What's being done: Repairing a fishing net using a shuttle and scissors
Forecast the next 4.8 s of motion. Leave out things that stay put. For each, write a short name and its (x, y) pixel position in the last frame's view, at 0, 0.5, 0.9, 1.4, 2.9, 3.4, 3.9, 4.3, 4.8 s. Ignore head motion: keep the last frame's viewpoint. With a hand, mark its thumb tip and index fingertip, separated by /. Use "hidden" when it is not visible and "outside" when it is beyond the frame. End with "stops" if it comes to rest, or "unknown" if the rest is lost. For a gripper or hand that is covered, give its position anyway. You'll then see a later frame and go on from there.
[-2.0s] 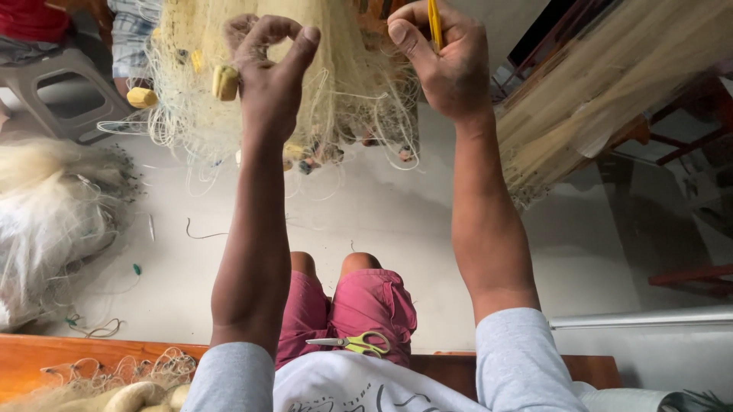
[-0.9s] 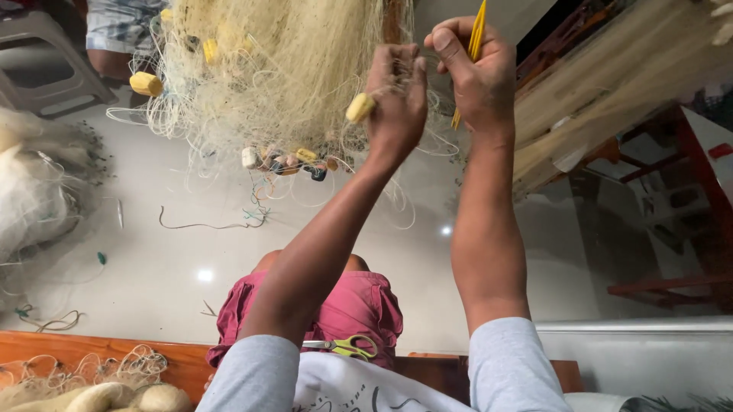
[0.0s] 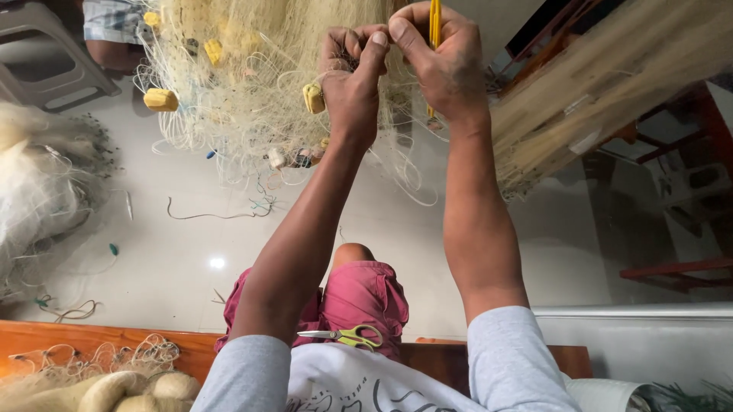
yellow netting shuttle: (434, 44) (430, 40) (407, 17) outside (571, 41) (600, 37) (594, 70) (409, 18) (420, 37)
beige fishing net with floats: (281, 78) (270, 73) (263, 63) (267, 61) (279, 69) (289, 70) (299, 66) (287, 69) (275, 68)
left hand: (378, 41)/(358, 53) (369, 37)/(347, 51) (351, 32)/(324, 44) (344, 32)/(316, 43) (354, 29)/(325, 41) (347, 29)/(320, 39) (342, 26)/(313, 38) stops
right hand: (396, 23)/(393, 32) (388, 24)/(385, 32) outside/(391, 24) outside (614, 69)/(645, 49) (669, 73)/(669, 41) (678, 66)/(670, 40) (426, 20)/(414, 9) (380, 18)/(372, 19)

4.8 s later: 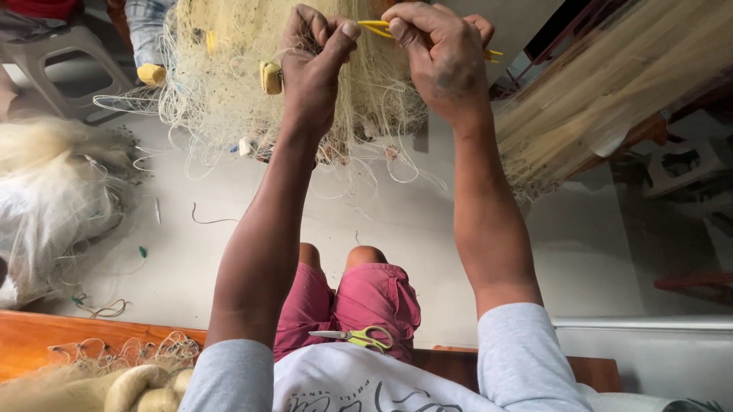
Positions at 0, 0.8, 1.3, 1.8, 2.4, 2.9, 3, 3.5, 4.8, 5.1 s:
yellow netting shuttle: (426, 37) (417, 42) (389, 38) (410, 33) (412, 40) (411, 41) (412, 41) (388, 17) (383, 57) (382, 25)
left hand: (350, 32)/(324, 38) (351, 39)/(326, 46) (351, 36)/(328, 44) (350, 35)/(325, 43) (354, 48)/(334, 54) (355, 44)/(330, 53) (355, 44)/(331, 53) (345, 37)/(318, 45) (352, 32)/(323, 41) (355, 35)/(326, 42)
right hand: (386, 19)/(379, 21) (387, 26)/(380, 21) (380, 25)/(369, 27) (373, 32)/(374, 12) (374, 31)/(369, 41) (372, 33)/(367, 40) (372, 33)/(367, 39) (401, 5)/(393, 26) (386, 67)/(377, 54) (390, 36)/(386, 31)

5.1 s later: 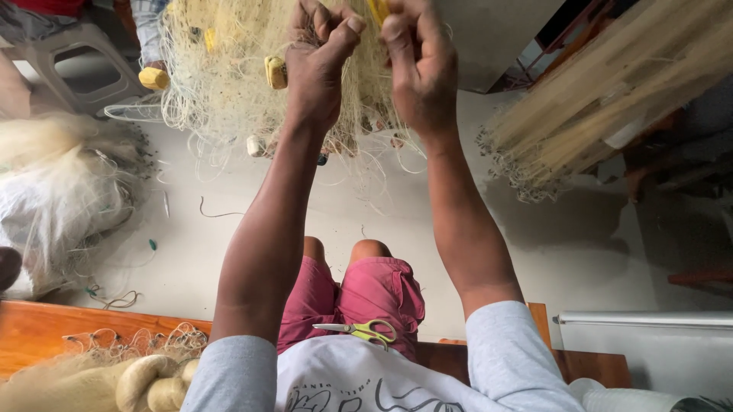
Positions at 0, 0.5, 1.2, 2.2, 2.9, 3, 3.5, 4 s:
yellow netting shuttle: (381, 16) (550, 113) (420, 125) (388, 32) (400, 54) (400, 65) (425, 75) (400, 40)
left hand: (354, 27)/(326, 36) (348, 36)/(318, 41) (360, 43)/(330, 47) (313, 33)/(325, 30) (353, 54)/(325, 47) (354, 52)/(327, 49) (341, 17)/(323, 28) (321, 26)/(319, 36)
right hand: (390, 27)/(386, 23) (533, 115)/(520, 90) (406, 130)/(415, 153) (383, 23)/(385, 3) (388, 68)/(398, 83) (387, 89)/(390, 103) (382, 77)/(374, 69) (387, 28)/(390, 18)

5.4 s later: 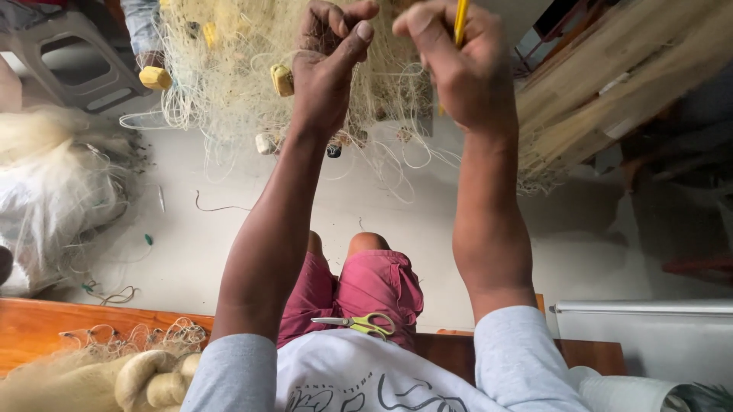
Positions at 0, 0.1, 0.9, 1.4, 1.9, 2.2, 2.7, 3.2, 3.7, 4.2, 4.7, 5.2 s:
yellow netting shuttle: (458, 32) (461, 23) (386, 0) outside outside outside (407, 22) (398, 23) (391, 12) (393, 4) outside outside
beige fishing net with floats: (289, 66) (288, 66) (275, 55) (285, 56) (286, 59) (288, 56) (286, 55) (284, 58) (288, 61) (292, 59) (288, 54) (283, 53)
left hand: (363, 34)/(341, 34) (362, 26)/(339, 27) (357, 28)/(347, 24) (356, 28)/(341, 23) (365, 27)/(351, 21) (366, 23)/(356, 14) (370, 28)/(360, 17) (365, 27)/(357, 12) (365, 30)/(353, 23) (362, 29)/(355, 18) (358, 27)/(349, 20) (359, 29)/(350, 22)
right hand: (417, 17)/(401, 41) outside/(402, 15) outside outside outside outside outside (409, 13)/(396, 8) (404, 3)/(388, 8) outside/(394, 0) outside outside

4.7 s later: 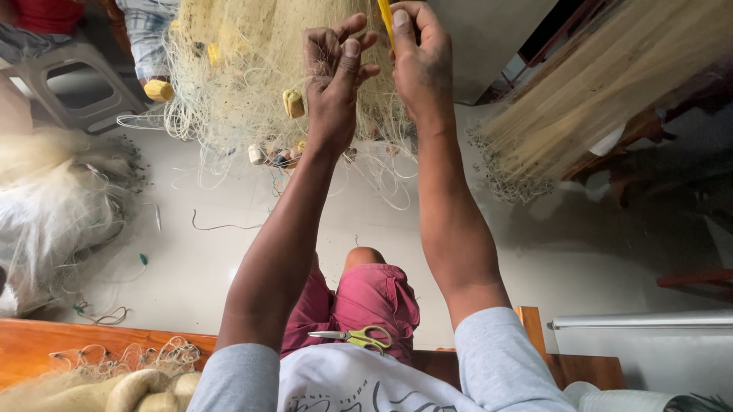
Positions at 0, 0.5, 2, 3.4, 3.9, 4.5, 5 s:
yellow netting shuttle: (388, 23) (386, 22) hidden (366, 6) (495, 112) (417, 168) (429, 149)
beige fishing net with floats: (286, 73) (282, 72) (287, 81) (257, 73) (268, 75) (285, 83) (284, 79)
left hand: (352, 49)/(344, 42) (353, 50)/(345, 44) (338, 49)/(327, 51) (316, 23)/(329, 28) (323, 36)/(318, 43) (327, 41)/(315, 44) (344, 39)/(321, 44)
right hand: (401, 17)/(386, 13) (398, 14)/(383, 7) (579, 24)/(604, 12) (375, 7)/(363, 13) (504, 124)/(494, 90) (431, 172)/(413, 155) (437, 155)/(424, 144)

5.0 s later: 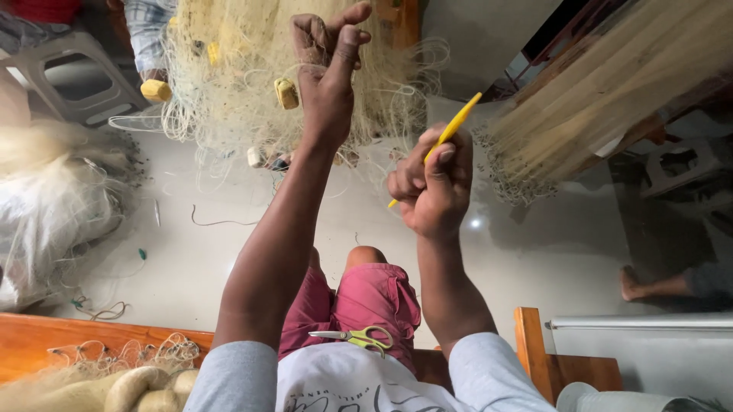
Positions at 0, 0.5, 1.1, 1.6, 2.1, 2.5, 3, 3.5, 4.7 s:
yellow netting shuttle: (436, 147) (460, 20) outside (449, 10) (522, 39) (489, 140) (601, 92) (469, 26) (476, 7)
left hand: (352, 36)/(328, 41) outside/(309, 17) outside/(297, 9) outside (368, 0)/outside (371, 5)/outside (330, 21)/(330, 32) (324, 26)/(334, 20) (380, 47)/(370, 57)
right hand: (445, 153)/(432, 142) (465, 37)/(457, 14) outside unknown

